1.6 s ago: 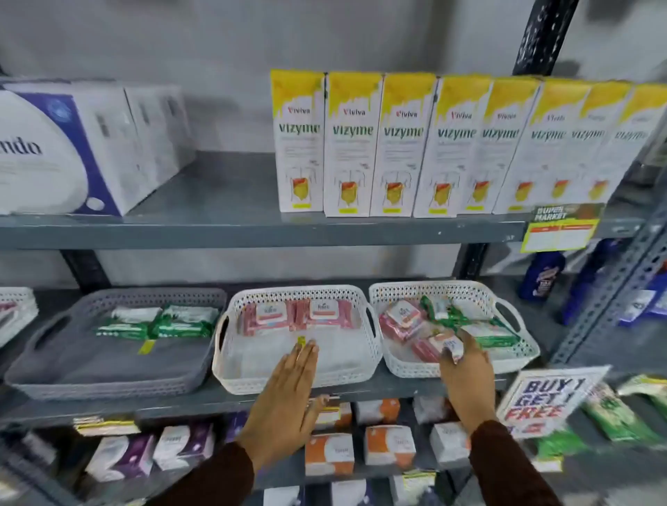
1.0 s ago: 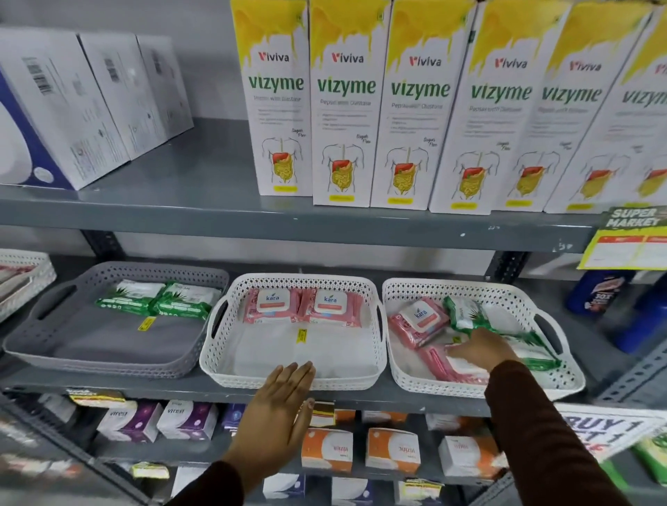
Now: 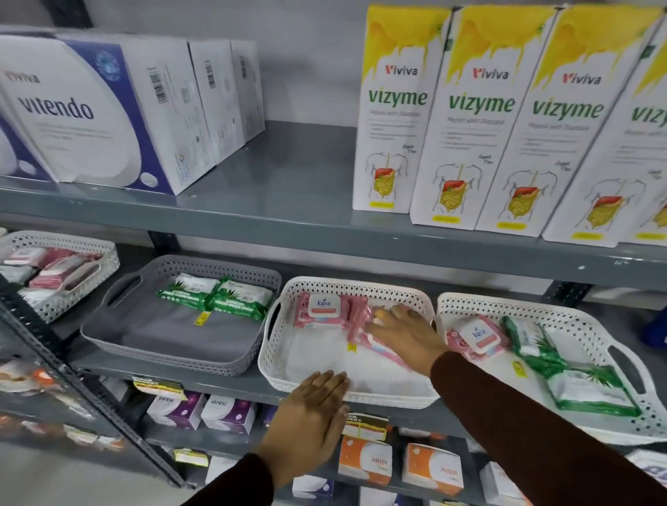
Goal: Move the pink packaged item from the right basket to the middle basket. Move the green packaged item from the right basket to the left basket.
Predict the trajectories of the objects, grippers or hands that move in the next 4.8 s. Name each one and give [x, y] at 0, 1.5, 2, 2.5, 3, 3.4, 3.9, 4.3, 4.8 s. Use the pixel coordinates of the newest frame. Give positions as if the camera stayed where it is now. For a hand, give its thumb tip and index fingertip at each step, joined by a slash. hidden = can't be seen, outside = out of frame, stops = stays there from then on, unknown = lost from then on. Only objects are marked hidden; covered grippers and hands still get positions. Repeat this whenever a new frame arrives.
pink Kara wipes pack: [375, 332] [390, 340] stops
pink Kara wipes pack: [476, 338] [462, 307] [314, 325] [317, 332] stops
green and white wipes pack: [533, 343] [533, 343] [533, 343] [533, 343] [501, 347] [486, 360] [487, 331] [288, 295] [228, 310]
left hand: [344, 408]/[349, 385] [321, 400]/[321, 372] [312, 408]/[309, 368] [376, 420]/[372, 381] [417, 416]/[407, 378] [407, 419]/[400, 380] [242, 366]/[230, 337] [172, 368]/[176, 356] [168, 372]/[178, 360]
right hand: [403, 343]/[368, 324] [461, 339]/[470, 304] [319, 339]/[314, 313] [476, 335]/[479, 326] [490, 354]/[501, 359] [509, 389]/[499, 348] [481, 354]/[516, 353] [284, 323]/[302, 291] [218, 333]/[223, 317]

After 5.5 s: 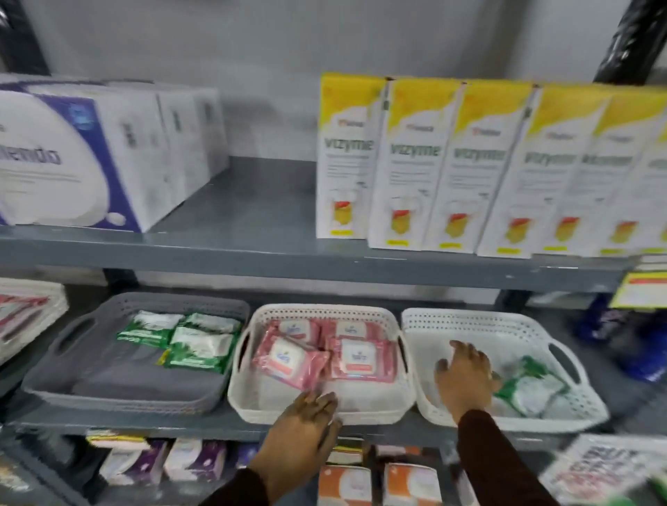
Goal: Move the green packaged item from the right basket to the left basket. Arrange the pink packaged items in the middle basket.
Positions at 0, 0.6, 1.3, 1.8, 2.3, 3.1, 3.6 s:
pink Kara wipes pack: [361, 359] [361, 359] [361, 359] [361, 359] [361, 359] [357, 375] [349, 372]
pink Kara wipes pack: [289, 360] [289, 360] [289, 360] [289, 360] [289, 360] [295, 377] [293, 371]
green and white wipes pack: [532, 388] [473, 378] [413, 323] [156, 332] [136, 344] stops
left hand: [339, 428]/[338, 415] [385, 428]/[385, 406] [277, 407]/[274, 379] [106, 408]/[106, 389] [112, 396]/[113, 393] [288, 379]/[294, 347] [290, 377]/[300, 348]
right hand: [444, 369]/[453, 352] [478, 405]/[473, 378] [415, 350]/[431, 318] [172, 359]/[174, 343] [158, 354]/[164, 329] [349, 380]/[349, 350] [339, 382]/[341, 350]

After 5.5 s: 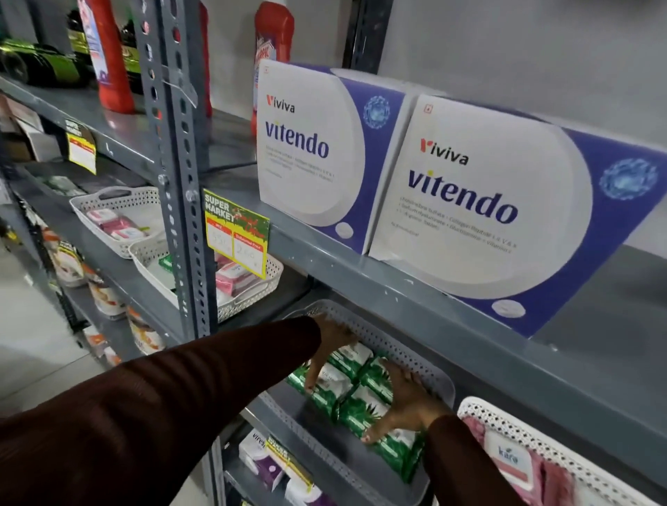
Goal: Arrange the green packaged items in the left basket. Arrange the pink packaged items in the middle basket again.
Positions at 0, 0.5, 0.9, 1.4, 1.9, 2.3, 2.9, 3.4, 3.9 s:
green and white wipes pack: [380, 426] [376, 424] [369, 420] [366, 421] [372, 425] stops
green and white wipes pack: hidden [320, 382] [323, 390] [302, 373] [315, 381] stops
right hand: [367, 443]/[382, 358] [361, 413]/[382, 370] [381, 446]/[371, 408] [393, 436]/[393, 404] outside outside outside outside/[572, 489] outside/[617, 497]

